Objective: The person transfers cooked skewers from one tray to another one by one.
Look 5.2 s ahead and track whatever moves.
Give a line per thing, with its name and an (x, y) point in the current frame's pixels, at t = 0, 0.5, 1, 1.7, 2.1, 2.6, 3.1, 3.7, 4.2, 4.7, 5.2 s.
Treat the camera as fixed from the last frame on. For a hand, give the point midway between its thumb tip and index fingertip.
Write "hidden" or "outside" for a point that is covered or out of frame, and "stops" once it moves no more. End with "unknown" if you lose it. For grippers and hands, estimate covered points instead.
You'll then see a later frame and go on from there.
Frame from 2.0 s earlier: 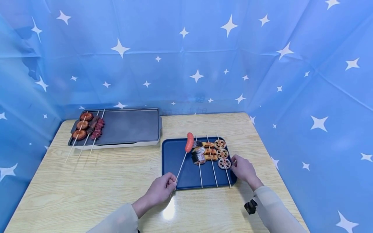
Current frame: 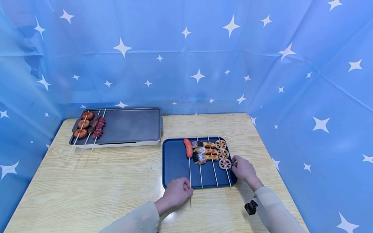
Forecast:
left hand: (195, 191) (195, 191) (196, 191) (187, 181) (174, 171) (156, 160) (143, 155) (125, 147) (107, 146) (94, 146) (91, 150)

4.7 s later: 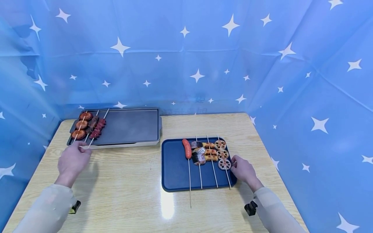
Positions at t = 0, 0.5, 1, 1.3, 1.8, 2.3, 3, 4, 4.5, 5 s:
red meat skewer: (98, 129) (98, 129) (98, 129) (99, 129) (102, 125) (114, 123) (128, 127) (144, 133) (153, 137) (164, 143)
left hand: (92, 148) (89, 151) (91, 149) (92, 148) (96, 148) (107, 148) (120, 151) (138, 159) (149, 165) (162, 172)

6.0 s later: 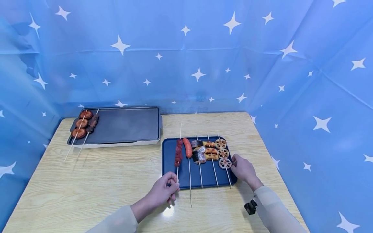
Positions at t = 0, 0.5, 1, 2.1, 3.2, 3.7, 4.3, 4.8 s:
red meat skewer: (179, 153) (179, 156) (182, 160) stops
left hand: (183, 184) (187, 186) (189, 187) (190, 184) (155, 162) (133, 150) (111, 142) (92, 142)

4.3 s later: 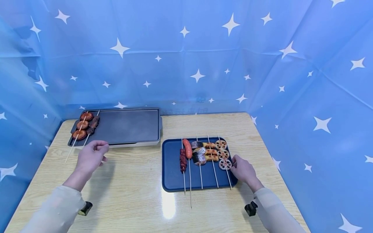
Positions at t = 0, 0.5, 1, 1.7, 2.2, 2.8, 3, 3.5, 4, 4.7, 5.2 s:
dark brown meat skewer: (93, 125) (93, 125) (93, 126) (93, 125) (94, 126) (95, 125) (94, 125) (96, 125) (96, 126) (111, 116) (129, 118)
left hand: (111, 144) (92, 143) (85, 150) (82, 152) (81, 152) (79, 152) (81, 152) (85, 153) (94, 153) (113, 150) (129, 152)

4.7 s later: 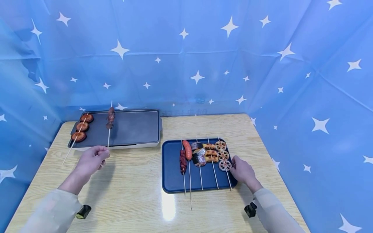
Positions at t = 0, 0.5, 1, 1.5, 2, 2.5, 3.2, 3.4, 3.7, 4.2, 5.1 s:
dark brown meat skewer: (111, 118) (130, 119) (146, 123) (160, 130) (168, 143) (174, 151) (174, 156) stops
left hand: (113, 152) (129, 154) (145, 159) (158, 169) (168, 180) (175, 187) (179, 188) (179, 190) (179, 189) (179, 189) (178, 186)

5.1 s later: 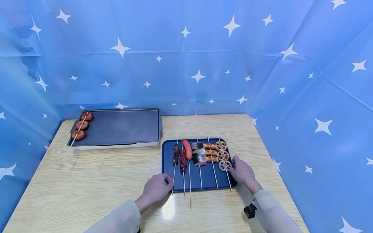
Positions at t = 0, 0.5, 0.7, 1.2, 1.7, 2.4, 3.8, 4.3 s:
left hand: (177, 186) (166, 176) (163, 174) (151, 164) (134, 158) (120, 158) (67, 149) (73, 152)

